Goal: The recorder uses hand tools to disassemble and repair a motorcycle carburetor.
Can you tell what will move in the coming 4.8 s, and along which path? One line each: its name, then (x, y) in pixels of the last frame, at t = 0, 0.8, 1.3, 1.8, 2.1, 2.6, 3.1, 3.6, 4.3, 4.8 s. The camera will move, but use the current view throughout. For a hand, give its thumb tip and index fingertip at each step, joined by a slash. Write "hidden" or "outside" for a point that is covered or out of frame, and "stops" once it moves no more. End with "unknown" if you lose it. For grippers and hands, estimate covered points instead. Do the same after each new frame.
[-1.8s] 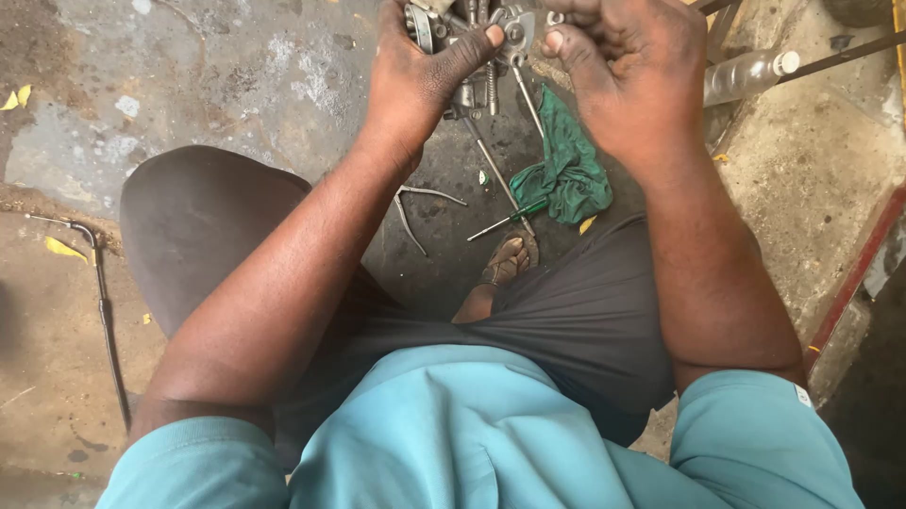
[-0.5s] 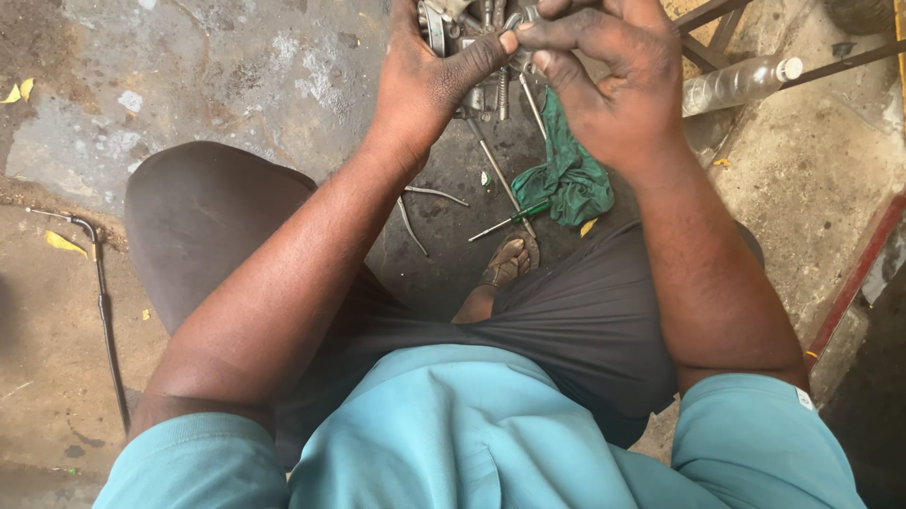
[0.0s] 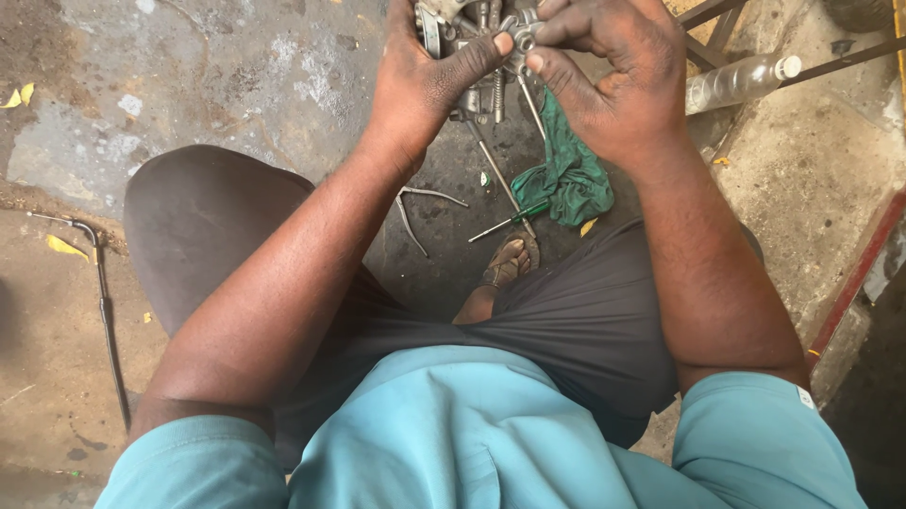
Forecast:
metal carburetor: (471, 40) (473, 41) (472, 41) (473, 40) (472, 41) (473, 40) (474, 41) (471, 39) (462, 34) (448, 30)
left hand: (499, 48)/outside (504, 53)/outside (501, 50)/outside (503, 52)/outside (502, 53)/outside (505, 56)/outside (506, 58)/outside (492, 35)/outside (494, 41)/outside (468, 37)/outside
right hand: (530, 55)/(547, 34) (524, 54)/(537, 41) (521, 60)/(536, 35) (525, 50)/(524, 35) (514, 74)/(544, 24) (523, 58)/(532, 39) (526, 60)/(531, 45) (517, 59)/(537, 47) (533, 36)/(544, 8) (524, 25)/(521, 26)

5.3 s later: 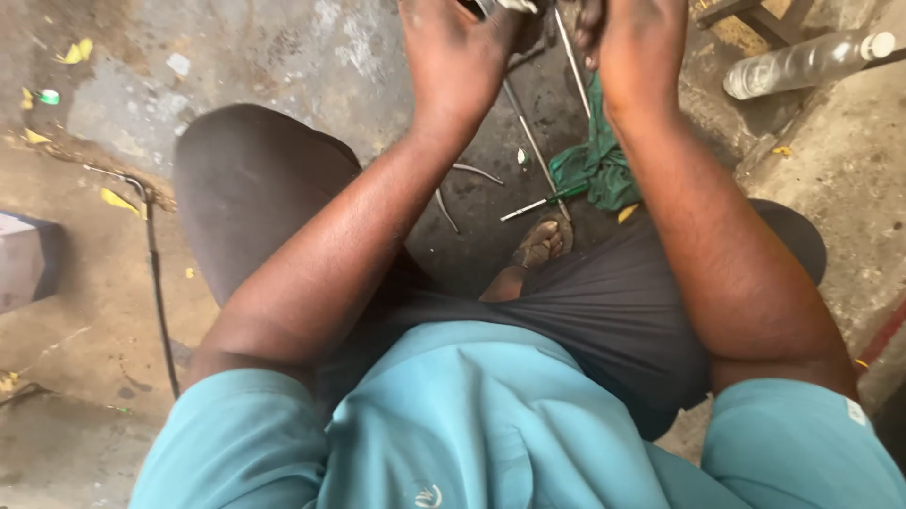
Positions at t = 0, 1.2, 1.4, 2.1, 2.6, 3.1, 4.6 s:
metal carburetor: (510, 11) outside outside (506, 25) (483, 10) (488, 13) (469, 9)
steel pliers: (453, 184) (595, 69) (669, 13) (647, 16) (623, 14) (621, 10) (574, 31)
right hand: outside (572, 122)/(548, 78) (646, 100)/(640, 27) (663, 51)/(639, 18) (646, 64)/(617, 38) (653, 57)/(615, 25) (570, 109)/(576, 54)

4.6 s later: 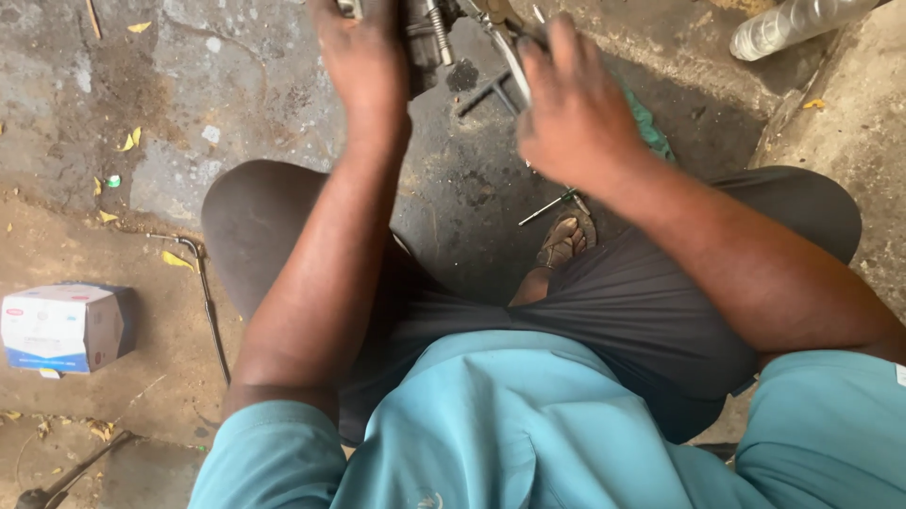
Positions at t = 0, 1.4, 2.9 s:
steel pliers: (510, 35) (517, 21) (526, 22)
left hand: outside outside outside/(377, 6)
right hand: (546, 104)/(534, 49) (563, 80)/(548, 39) (584, 71)/(569, 48)

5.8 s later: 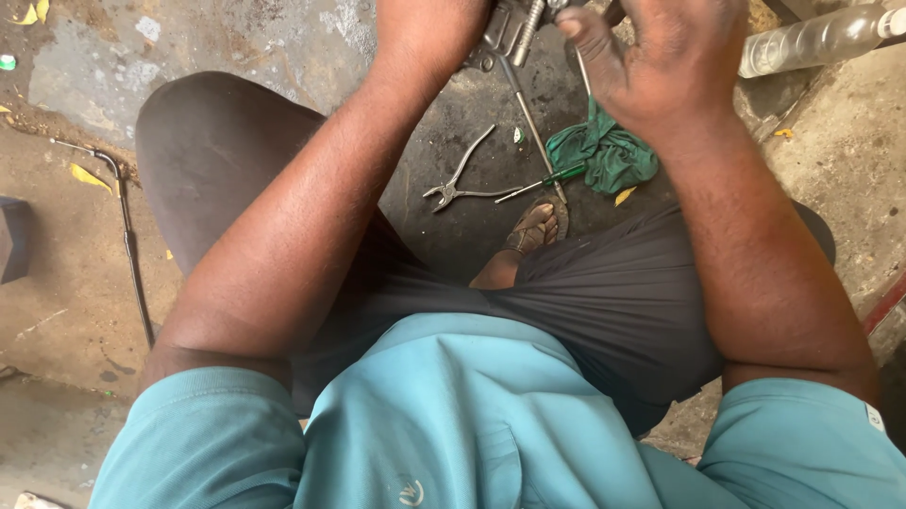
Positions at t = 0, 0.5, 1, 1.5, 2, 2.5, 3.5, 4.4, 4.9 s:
metal carburetor: (512, 23) (536, 15) outside outside outside outside (586, 13) (551, 29) outside
right hand: (574, 31)/outside (577, 36)/outside (592, 14)/outside (586, 32)/outside (588, 18)/outside (596, 29)/outside outside (581, 73)/outside (620, 21)/outside

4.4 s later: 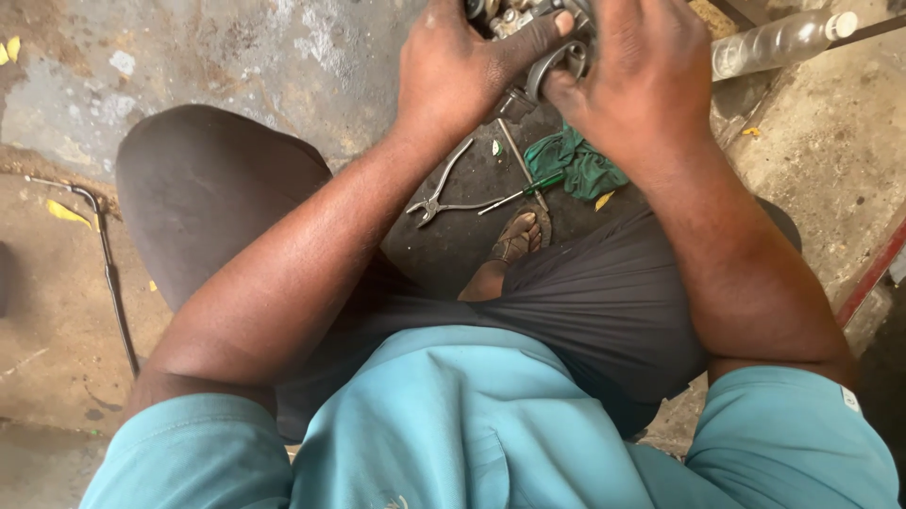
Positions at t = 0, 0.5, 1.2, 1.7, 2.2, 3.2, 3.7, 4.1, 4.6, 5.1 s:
metal carburetor: (531, 35) outside (475, 15) (290, 21) (376, 128) (7, 418) (121, 374) (210, 402) (308, 301) (302, 318)
left hand: (562, 30)/outside outside outside outside (267, 109)/(372, 24) outside (35, 436)/(65, 372) (208, 438)/(140, 371) (316, 335)/(274, 273) (336, 335)/(285, 311)
right hand: (562, 77)/outside (596, 25)/outside unknown

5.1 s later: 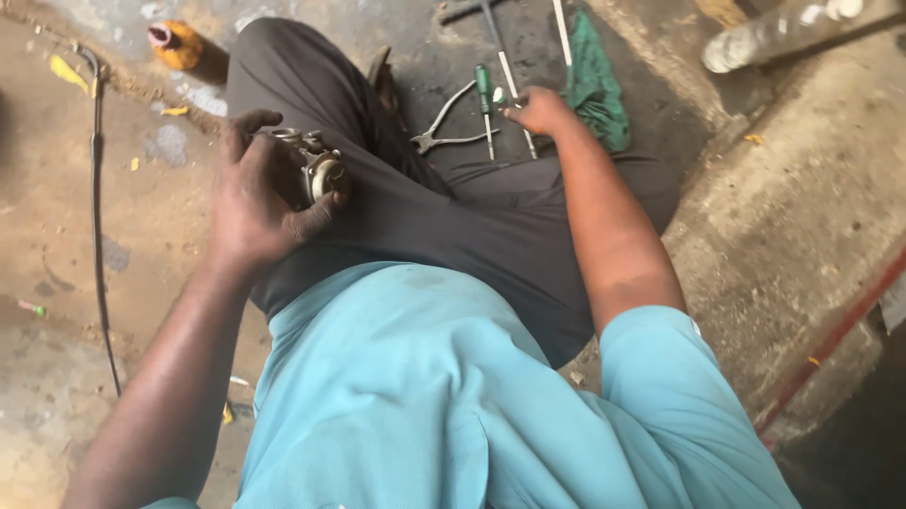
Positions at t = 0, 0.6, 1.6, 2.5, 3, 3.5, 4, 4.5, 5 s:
metal carburetor: (304, 170) (320, 158) (332, 155) (332, 146) (333, 141) (340, 173) (354, 183) (346, 174) (343, 173)
green-handled screwdriver: (486, 109) (504, 86) (156, 301) (249, 240) (190, 268) (453, 206) (487, 238) (578, 303) (538, 278)
left hand: (332, 198)/(290, 158) (331, 161)/(309, 120) (341, 159)/(314, 132) (350, 157)/(321, 128) (350, 161)/(322, 130) (362, 171)/(341, 135) (373, 185)/(346, 163) (364, 177)/(337, 148) (359, 172)/(331, 156)
right hand: (503, 113)/(518, 94) (518, 76)/(550, 27) (448, 119)/(503, 78) (479, 153)/(479, 144) (435, 190)/(404, 152) (426, 194)/(413, 172) (442, 198)/(410, 165) (445, 173)/(442, 143) (456, 195)/(455, 174)

